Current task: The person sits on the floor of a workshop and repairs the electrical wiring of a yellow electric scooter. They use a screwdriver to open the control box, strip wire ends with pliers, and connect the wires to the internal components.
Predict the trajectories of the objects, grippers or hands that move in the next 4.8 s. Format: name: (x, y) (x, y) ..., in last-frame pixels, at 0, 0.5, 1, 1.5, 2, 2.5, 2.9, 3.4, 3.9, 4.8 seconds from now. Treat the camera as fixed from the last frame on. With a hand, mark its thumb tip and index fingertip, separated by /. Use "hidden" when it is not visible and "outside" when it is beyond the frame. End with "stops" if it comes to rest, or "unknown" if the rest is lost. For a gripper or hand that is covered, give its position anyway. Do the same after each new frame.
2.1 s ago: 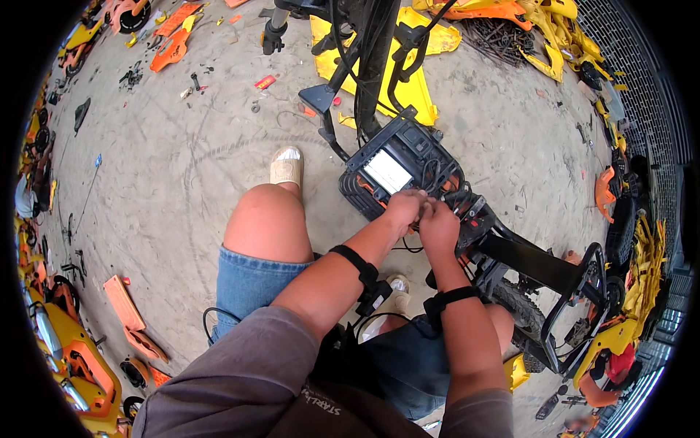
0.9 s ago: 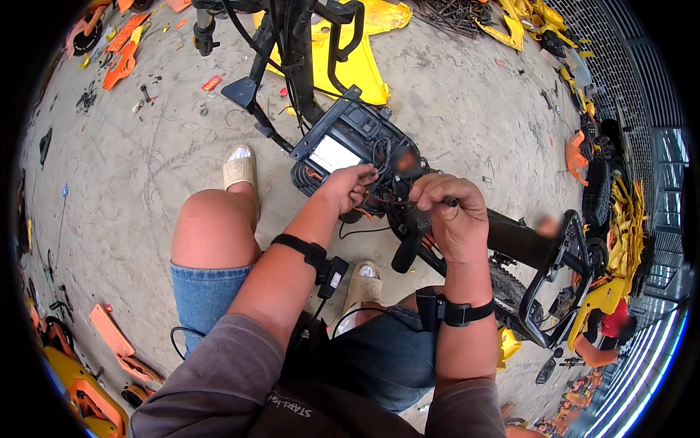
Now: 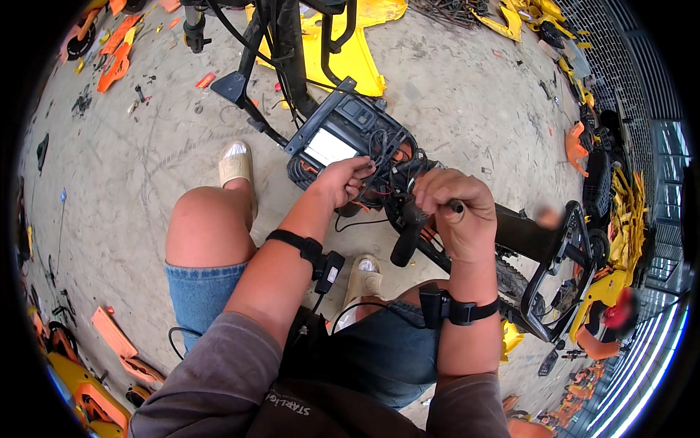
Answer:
thin black cable with grey connector: (357, 224) (356, 225) (359, 230) (361, 228) (362, 228) (365, 228) (366, 228) (373, 223) stops
left hand: (365, 159)/(370, 164) (367, 159)/(371, 165) (365, 157)/(373, 162) (372, 158)/(376, 164) (376, 161)/(383, 166) stops
right hand: (448, 215)/(437, 199) (452, 208)/(436, 191) (422, 168)/(417, 172) (392, 173)/(396, 175) (392, 175)/(397, 176) (392, 177)/(399, 177) (391, 178)/(396, 179) (391, 179)/(395, 182) (390, 180)/(396, 183) (388, 178)/(391, 177)

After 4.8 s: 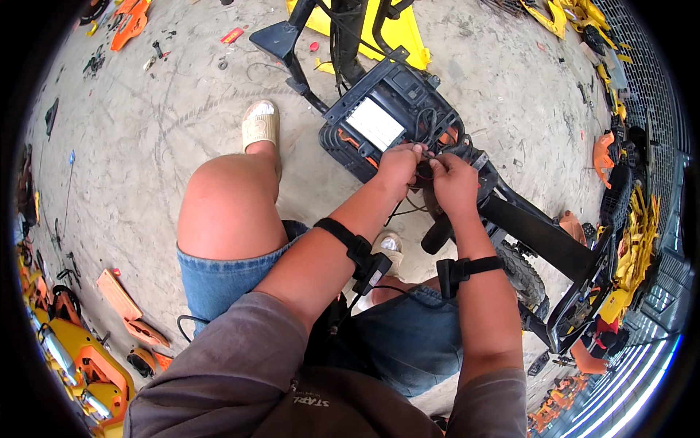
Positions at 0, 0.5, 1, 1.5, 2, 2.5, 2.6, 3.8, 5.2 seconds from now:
thin black cable with grey connector: (409, 208) (406, 206) (401, 207) (403, 202) (405, 194) (382, 254) (380, 250) (367, 166) (340, 298)
left hand: (418, 145)/(425, 148) (419, 145)/(425, 147) (419, 141)/(426, 149) (410, 104)/(420, 103) (388, 173)/(388, 170) (401, 175)/(402, 153) (400, 178)/(405, 157) (413, 122)/(419, 86) (223, 242)/(245, 229)
right hand: (434, 161)/(436, 161) (433, 158)/(436, 157) (432, 157)/(433, 159) (467, 149)/(457, 147) (471, 152)/(462, 154) (541, 206)/(531, 186) (529, 204)/(524, 184) (373, 214)/(393, 163) (358, 191)/(377, 187)

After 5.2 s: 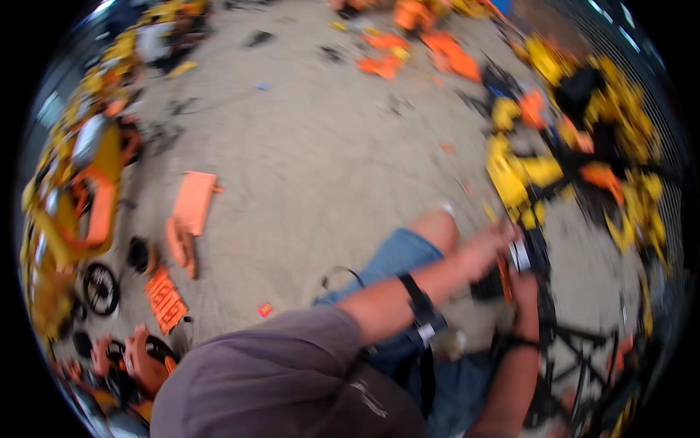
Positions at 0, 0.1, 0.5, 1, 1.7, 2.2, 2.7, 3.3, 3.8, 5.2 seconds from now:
thin black cable with grey connector: (488, 313) (484, 318) (567, 264) (521, 275) (487, 254) (479, 243) (467, 251) (471, 251) (460, 232) (483, 249)
left hand: (514, 231)/(520, 234) (515, 226)/(520, 230) (505, 195)/(518, 197) (510, 210)/(522, 219) (484, 185)/(488, 179) (483, 190)/(483, 182) (460, 183)/(461, 177) (441, 177)/(440, 169) (429, 180)/(429, 171) (474, 195)/(472, 185)
right hand: (512, 270)/(515, 277) (535, 265)/(534, 274) (604, 270)/(604, 278) (582, 288)/(570, 279) (546, 233)/(539, 235) (525, 226)/(520, 226) (527, 216)/(528, 213) (522, 218)/(520, 217) (514, 212)/(516, 211) (554, 248)/(550, 249)

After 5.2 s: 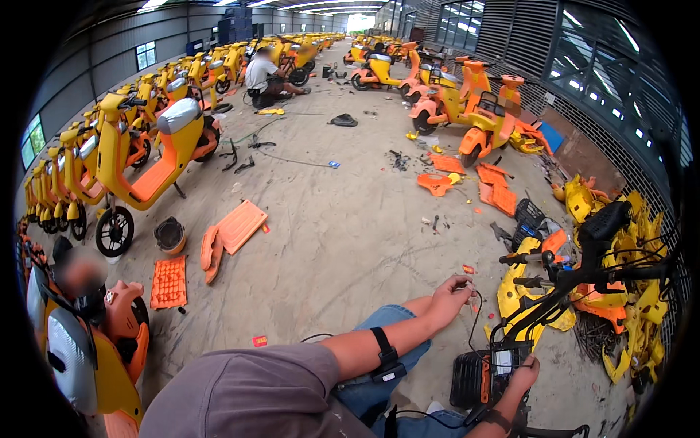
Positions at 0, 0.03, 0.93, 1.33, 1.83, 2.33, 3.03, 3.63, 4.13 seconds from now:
thin black cable with grey connector: (471, 342) (474, 341) (486, 391) (481, 402) (477, 407) (478, 404) (464, 339) (478, 350) (476, 407)
left hand: (474, 291)/(475, 285) (475, 289)/(476, 283) (497, 329)/(498, 325) (499, 334)/(500, 330) (502, 339)/(503, 335) (502, 335)/(504, 332) (468, 296)/(470, 291) (487, 314)/(488, 309) (511, 348)/(513, 345)
right hand: (535, 354)/(532, 358) (536, 355)/(532, 358) (543, 384)/(534, 382) (541, 389)/(534, 387) (539, 394)/(531, 392) (537, 397)/(530, 394) (526, 349)/(517, 348) (535, 356)/(529, 354) (538, 388)/(535, 387)

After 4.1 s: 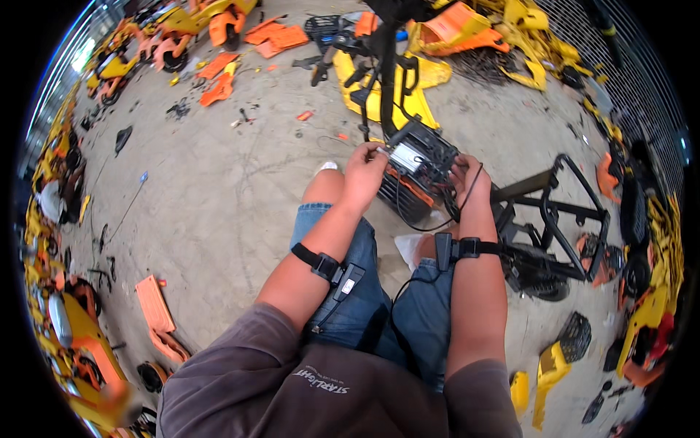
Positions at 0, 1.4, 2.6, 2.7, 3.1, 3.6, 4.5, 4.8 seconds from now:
black cordless drill: hidden (478, 201) (519, 108) (519, 97) (507, 127) (491, 143) (467, 158) (468, 149)
thin black cable with grey connector: (421, 228) (364, 173) (358, 153) (358, 148) (383, 150) (404, 126) (401, 120) (400, 121)
left hand: (384, 152)/(386, 146) (315, 99)/(315, 92) (380, 108)/(383, 101) (382, 107)/(384, 101) (394, 108)/(393, 100) (398, 118)/(399, 113) (393, 111)/(398, 109) (393, 108)/(397, 108)
right hand: (464, 156)/(460, 157) (485, 201)/(483, 209) (513, 107)/(507, 113) (518, 95)/(508, 94) (497, 128)/(497, 111) (472, 152)/(470, 130) (458, 177)/(454, 157) (459, 166)/(455, 150)

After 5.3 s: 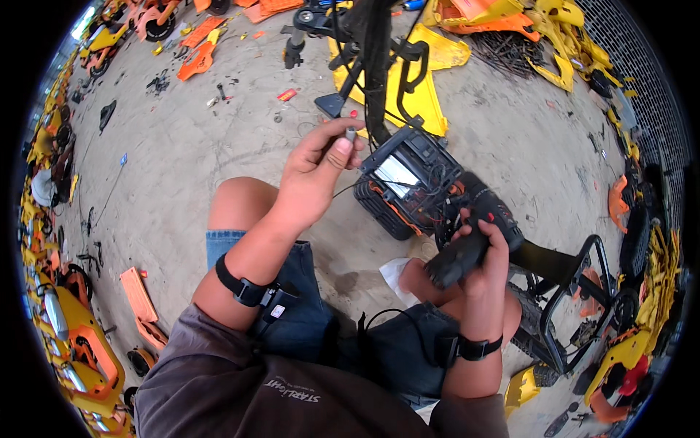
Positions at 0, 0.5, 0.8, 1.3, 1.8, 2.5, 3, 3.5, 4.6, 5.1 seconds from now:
black cordless drill: (477, 228) (482, 221) (481, 218) (491, 219) (492, 210) (469, 223) (466, 223) (465, 224) (480, 231) (480, 231)
thin black cable with grey connector: (348, 187) (355, 187) (353, 189) (354, 190) (355, 191) (368, 192) (359, 194) (357, 196) (369, 194) (342, 254)
right hand: (483, 222)/(474, 209) (496, 215)/(488, 214) (505, 217)/(494, 211) (522, 216)/(509, 211) (532, 215)/(525, 208) (515, 211)/(513, 204) (512, 213)/(522, 215) (507, 217)/(516, 206) (380, 256)/(390, 254) (407, 218)/(411, 224)

